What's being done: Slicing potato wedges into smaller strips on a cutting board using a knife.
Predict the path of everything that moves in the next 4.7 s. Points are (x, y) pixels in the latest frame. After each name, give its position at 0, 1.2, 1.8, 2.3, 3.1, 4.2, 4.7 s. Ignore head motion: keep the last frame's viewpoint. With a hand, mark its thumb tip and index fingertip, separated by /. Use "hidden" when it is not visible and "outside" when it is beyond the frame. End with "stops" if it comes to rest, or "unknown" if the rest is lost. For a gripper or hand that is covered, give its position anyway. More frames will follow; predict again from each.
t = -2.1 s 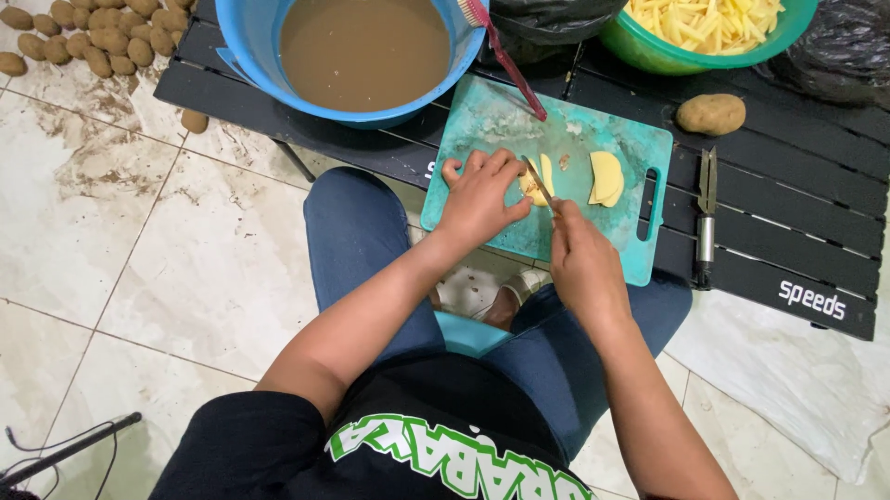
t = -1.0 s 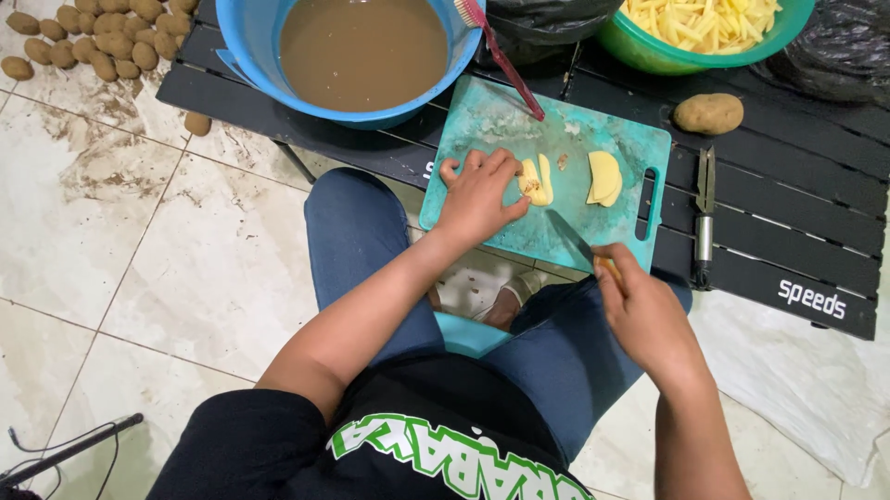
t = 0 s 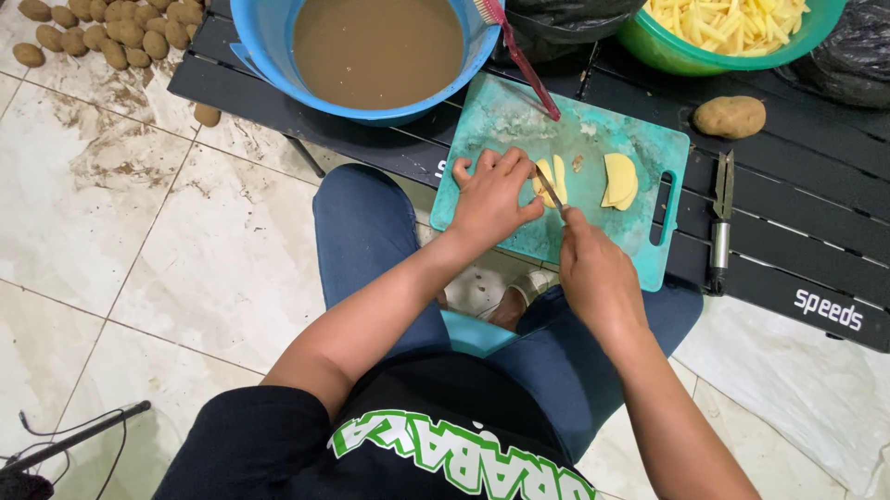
orange-handled knife: (563, 211) (608, 272) (592, 262) (583, 250) (577, 228) (558, 205) (579, 248)
right hand: (566, 235)/(563, 215) (614, 291)/(607, 268) (596, 280)/(591, 257) (588, 266)/(585, 245) (580, 246)/(578, 222) (560, 233)/(561, 206) (581, 273)/(579, 249)

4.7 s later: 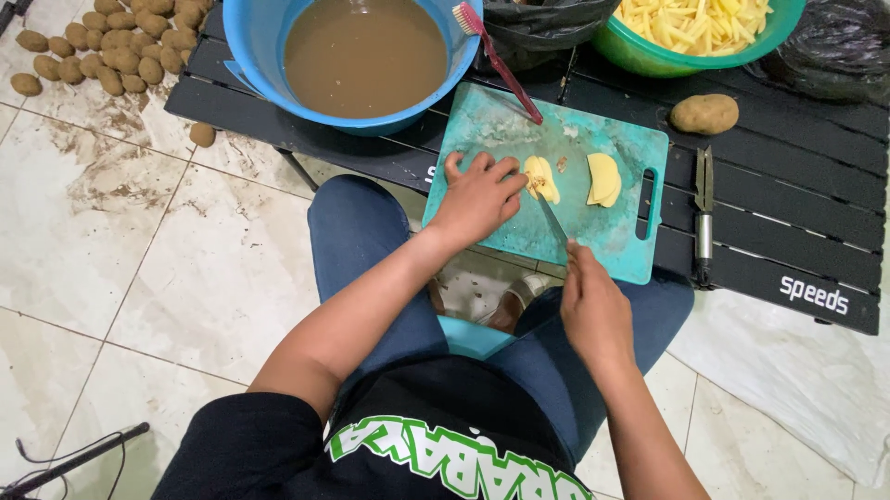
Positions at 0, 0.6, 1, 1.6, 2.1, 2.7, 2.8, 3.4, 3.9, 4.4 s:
orange-handled knife: (566, 243) (589, 246) (575, 241) (540, 237) (526, 241) (527, 244) (528, 244) (526, 238) (545, 244) (542, 243)
small thin potato strip: hidden (528, 191) (524, 192) (515, 198) stops
left hand: (513, 196)/(516, 189) (516, 195)/(521, 183) (516, 199)/(511, 190) (505, 206)/(500, 201) stops
right hand: (569, 267)/(566, 245) (594, 262)/(593, 240) (580, 256)/(581, 233) (546, 259)/(540, 237) (528, 269)/(524, 245) (530, 269)/(525, 247) (530, 268)/(525, 245) (528, 261)/(523, 240) (557, 261)/(551, 240) (557, 263)/(549, 242)

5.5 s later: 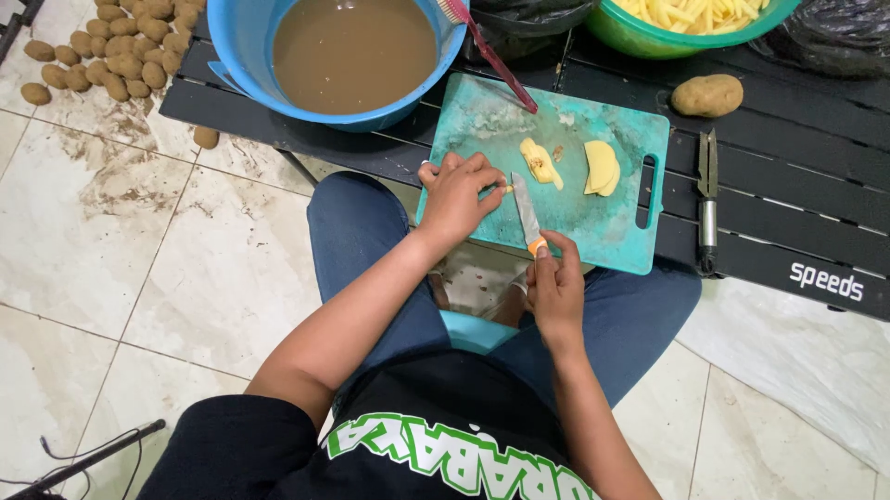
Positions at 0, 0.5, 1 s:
orange-handled knife: (534, 237) (551, 240) (584, 241)
right hand: (546, 251)/(538, 233) (568, 251)/(564, 234) (596, 253)/(598, 235)

